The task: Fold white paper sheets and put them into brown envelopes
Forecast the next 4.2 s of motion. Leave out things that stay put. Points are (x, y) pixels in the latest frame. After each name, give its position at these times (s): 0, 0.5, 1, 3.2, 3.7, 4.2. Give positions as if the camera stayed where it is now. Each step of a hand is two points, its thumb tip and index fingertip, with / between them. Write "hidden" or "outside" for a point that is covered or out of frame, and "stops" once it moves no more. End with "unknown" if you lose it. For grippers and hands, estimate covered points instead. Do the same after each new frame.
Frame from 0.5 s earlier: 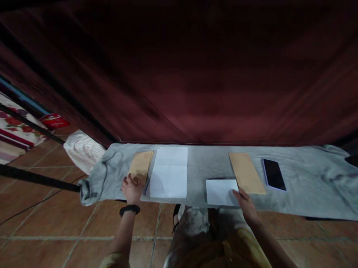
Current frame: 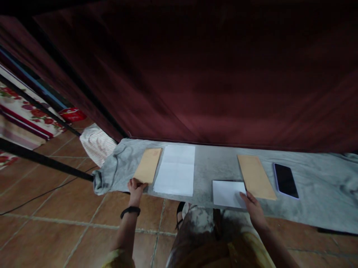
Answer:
folded white paper: (229, 194) (229, 194) (229, 192) (231, 184) stops
brown envelope: (149, 163) (148, 163) (148, 162) (204, 189) (210, 202) (205, 199)
right hand: (241, 194)/(240, 195) (240, 194)/(239, 195) (241, 191)/(239, 192) (213, 198)/(209, 197) (220, 205)/(217, 206) (216, 200)/(214, 198)

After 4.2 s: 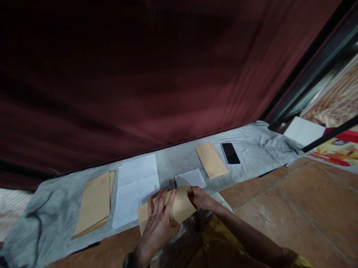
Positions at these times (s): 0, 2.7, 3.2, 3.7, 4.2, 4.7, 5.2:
brown envelope: (167, 210) (159, 214) (152, 202) (148, 193) stops
left hand: (170, 222)/(173, 192) (161, 226)/(166, 194) (155, 212)/(157, 184) (149, 205)/(156, 177) (150, 206)/(155, 178) (151, 207)/(156, 179) (151, 209)/(156, 181)
right hand: (182, 202)/(181, 201) (184, 207)/(177, 204) (195, 192)/(190, 186) (185, 193)/(178, 186) (189, 191)/(183, 185) (183, 193)/(178, 185) (190, 180)/(188, 171)

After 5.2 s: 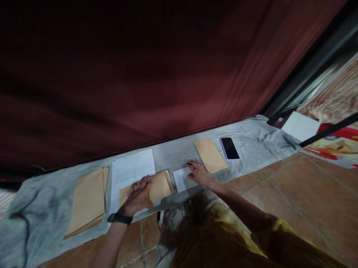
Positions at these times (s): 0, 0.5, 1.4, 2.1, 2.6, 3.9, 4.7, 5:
left hand: (148, 206)/(153, 177) (161, 195)/(159, 176) (193, 197)/(185, 183) (190, 205)/(184, 189) (185, 209)/(184, 191) (163, 202)/(156, 176) (161, 201)/(160, 173) (163, 203)/(162, 174)
right hand: (189, 175)/(186, 166) (186, 187)/(182, 178) (189, 180)/(187, 171) (189, 179)/(187, 169) (199, 179)/(199, 166) unknown

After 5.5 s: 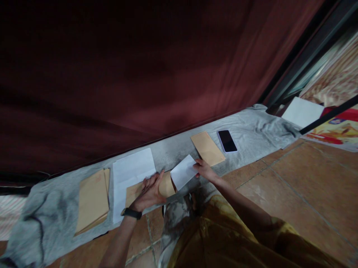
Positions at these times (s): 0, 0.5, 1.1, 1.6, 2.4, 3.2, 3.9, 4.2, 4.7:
brown envelope: (150, 191) (150, 191) (150, 192) (153, 190) (161, 188) (163, 186) (165, 186) (163, 190) (161, 189)
left hand: (165, 201)/(163, 171) (166, 201)/(164, 172) (166, 201)/(164, 172) (168, 200)/(166, 172) (174, 196)/(173, 170) (176, 196)/(175, 170) (175, 196)/(178, 175) (182, 197)/(180, 178) (182, 201)/(187, 184)
right hand: (192, 167)/(193, 168) (192, 168)/(192, 167) (195, 172)/(193, 170) (193, 175)/(193, 175) (190, 180)/(188, 181) (185, 184)/(183, 185) (189, 183)/(186, 182) (184, 179)/(178, 176) (181, 174)/(177, 173)

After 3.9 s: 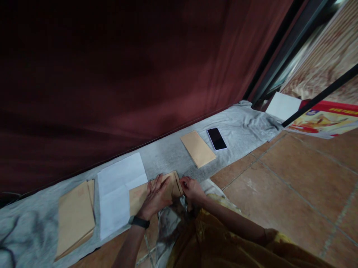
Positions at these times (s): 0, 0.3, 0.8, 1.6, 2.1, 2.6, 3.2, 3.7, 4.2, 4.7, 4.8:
brown envelope: (156, 192) (153, 196) (153, 195) (167, 166) stops
left hand: (168, 201)/(169, 178) (175, 201)/(172, 182) (175, 205)/(179, 187) (180, 198)/(175, 183) (184, 194)/(180, 180) (176, 202)/(173, 188) (178, 193)/(179, 187) (175, 192)/(177, 187) (173, 190)/(174, 186) (173, 190)/(173, 184) (175, 192)/(177, 183)
right hand: (182, 185)/(178, 185) (176, 182)/(170, 180) (173, 177)/(169, 176) (183, 172)/(185, 174) (183, 186)/(177, 178) (190, 189)/(182, 180) (189, 184)/(183, 180) (187, 181)/(185, 180) stops

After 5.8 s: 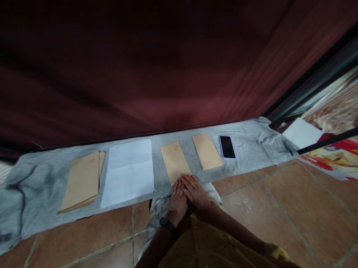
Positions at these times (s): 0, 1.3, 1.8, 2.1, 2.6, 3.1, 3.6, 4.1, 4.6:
left hand: (186, 196)/(188, 182) (179, 198)/(178, 183) (183, 194)/(185, 179) (182, 194)/(184, 179) (180, 197)/(180, 181) (178, 195)/(182, 180) (177, 197)/(179, 182) (177, 197)/(174, 183) unknown
right hand: (186, 190)/(180, 179) (191, 188)/(188, 177) (188, 190)/(185, 179) (188, 190)/(184, 179) (193, 189)/(189, 177) (186, 192)/(181, 182) (191, 189)/(187, 178) (189, 191)/(184, 179) (189, 192)/(183, 180)

